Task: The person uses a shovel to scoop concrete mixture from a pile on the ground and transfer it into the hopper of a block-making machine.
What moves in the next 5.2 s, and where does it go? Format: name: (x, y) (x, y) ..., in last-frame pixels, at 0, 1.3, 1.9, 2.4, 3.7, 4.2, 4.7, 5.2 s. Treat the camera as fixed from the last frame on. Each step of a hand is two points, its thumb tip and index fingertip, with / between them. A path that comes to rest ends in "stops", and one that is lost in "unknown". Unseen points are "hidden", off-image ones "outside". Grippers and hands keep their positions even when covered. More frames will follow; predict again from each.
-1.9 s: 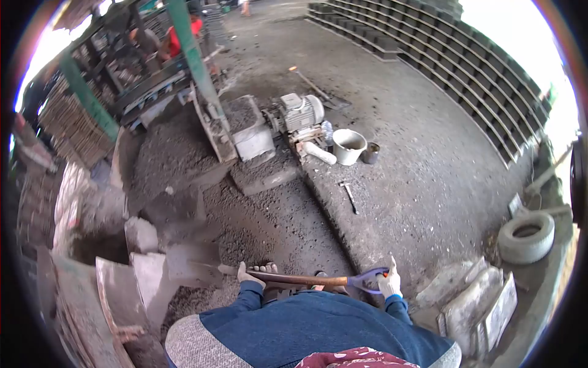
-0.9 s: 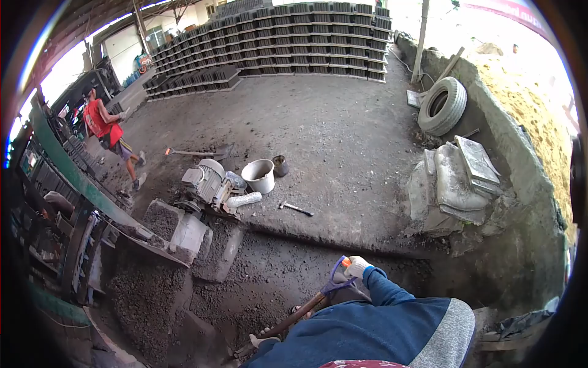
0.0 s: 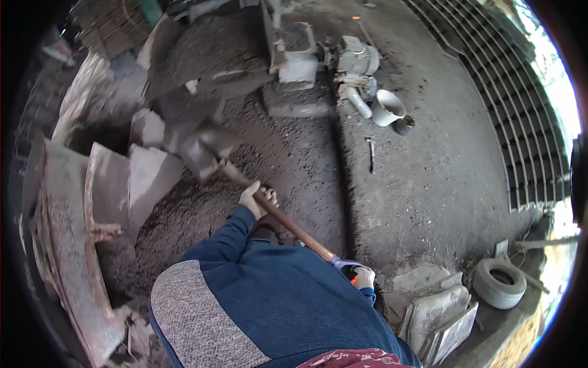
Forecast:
shovel with wooden shaft and blue D-grip: (271, 210) (228, 54) (278, 133) (278, 151) (301, 157) (275, 91) (221, 13) (242, 36)
left hand: (258, 182)/(261, 191) (225, 25)/(223, 31) (273, 89)/(271, 94) (270, 145)/(296, 160) (288, 109)/(293, 119) (246, 42)/(255, 51) (193, 48)/(232, 30) (211, 24)/(217, 28)
right hand: (355, 269)/(356, 266) (282, 105)/(275, 108) (370, 273)/(363, 274) (362, 287)/(347, 290) (400, 291)/(390, 295) (378, 214)/(382, 204) unknown

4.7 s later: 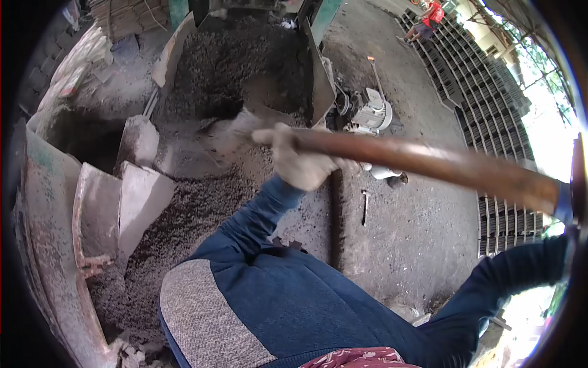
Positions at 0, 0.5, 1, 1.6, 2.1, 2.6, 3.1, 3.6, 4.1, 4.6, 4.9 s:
shovel with wooden shaft and blue D-grip: (367, 149) (306, 103) (301, 230) (316, 300) (321, 345) (341, 324) (289, 329) (279, 305) (247, 306) (312, 325) (353, 315)
left hand: (269, 127)/(335, 133) (260, 59)/(268, 70) (263, 219)/(271, 225) (291, 298)/(298, 297) outside (412, 333)/(412, 323) (340, 354)/(342, 347) (327, 348)/(332, 342) (309, 359)/(296, 366) (368, 339)/(366, 336) (414, 329)/(414, 321)

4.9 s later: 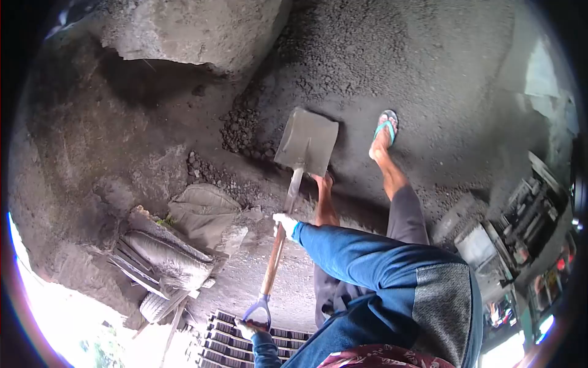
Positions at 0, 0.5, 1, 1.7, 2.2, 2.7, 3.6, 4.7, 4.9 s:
shovel with wooden shaft and blue D-grip: (285, 225) (335, 157) (529, 191) (537, 303) (323, 227) (393, 182) hidden (503, 271) (529, 277)
left hand: (233, 314)/(245, 312) (257, 239)/(266, 239) (375, 139)/(382, 160) (490, 320)/(484, 305) (226, 301)/(235, 296) (321, 227)/(329, 236) unknown
right hand: (275, 211)/(277, 215) (339, 124)/(341, 130) (547, 183)/(543, 180) unknown

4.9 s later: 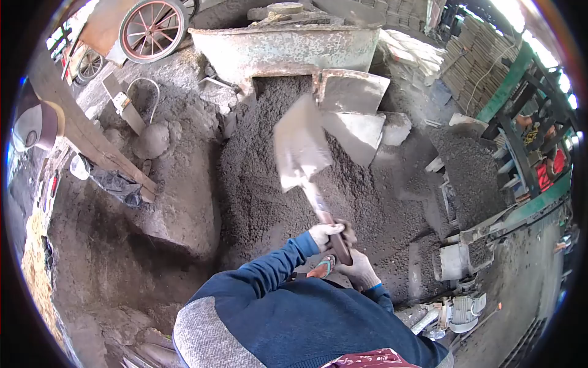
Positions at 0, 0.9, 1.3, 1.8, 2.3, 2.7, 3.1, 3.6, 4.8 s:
shovel with wooden shaft and blue D-grip: (327, 221) (237, 103) (287, 93) (374, 58) (358, 99) (258, 72) (242, 125) (281, 226) (370, 270)
left hand: (338, 228)/(346, 228) (236, 93)/(240, 90) (297, 96)/(300, 97) (387, 67)/(385, 70) (369, 96)/(371, 99) (259, 51)/(259, 56) (241, 108)/(244, 111) (270, 198)/(273, 205) (357, 283)/(353, 283)
right hand: (338, 265)/(345, 256) (305, 175)/(308, 176) (333, 186)/(333, 182) (384, 95)/(384, 98) (360, 196)/(360, 193) (304, 127)/(306, 127) (325, 191)/(326, 188) (346, 286)/(353, 286) (331, 308)/(328, 310)

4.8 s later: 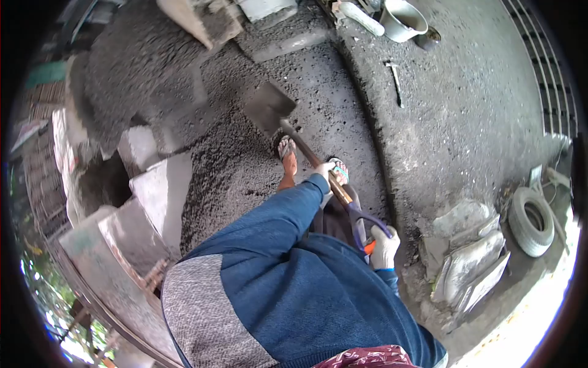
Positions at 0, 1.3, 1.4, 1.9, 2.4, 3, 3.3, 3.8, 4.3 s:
shovel with wooden shaft and blue D-grip: (314, 161) (261, 96) (269, 99) (307, 153) (337, 193) (253, 180) (201, 188) (206, 205) (281, 222)
left hand: (333, 161)/(335, 166) (237, 135)/(239, 141) (246, 147)/(245, 154) (314, 149)/(315, 150) (306, 164)/(312, 169) (203, 172)/(211, 176) (148, 198)/(161, 194) (157, 220)/(166, 220) (251, 256)/(258, 256)
right hand: (378, 229)/(381, 227) (287, 133)/(288, 133) (299, 140)/(300, 139) (356, 203)/(357, 202) (454, 231)/(455, 230) (409, 168)/(416, 156) (355, 163)/(371, 139) (353, 185)/(356, 180) (390, 244)/(386, 244)

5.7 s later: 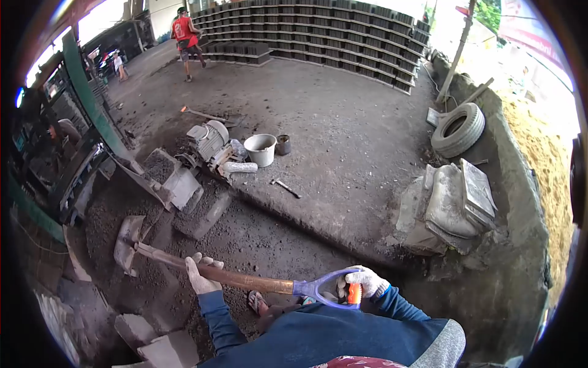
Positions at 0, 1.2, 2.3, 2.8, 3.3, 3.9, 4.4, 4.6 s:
shovel with wooden shaft and blue D-grip: (230, 278) (162, 245) (208, 255) (193, 251) (146, 226) (172, 221) (73, 203) (99, 201)
left hand: (185, 260)/(198, 256) (124, 234)/(140, 225) (182, 232)/(189, 236) (162, 240)/(182, 234) (116, 201)/(128, 203) (135, 234)/(166, 210) (92, 240)/(96, 216) (92, 222)/(103, 210)
right hand: (348, 279)/(342, 286) (283, 262)/(283, 266) (356, 275)/(353, 281) (329, 275)/(330, 280) (196, 248)/(199, 245) (421, 49)/(422, 44) unknown

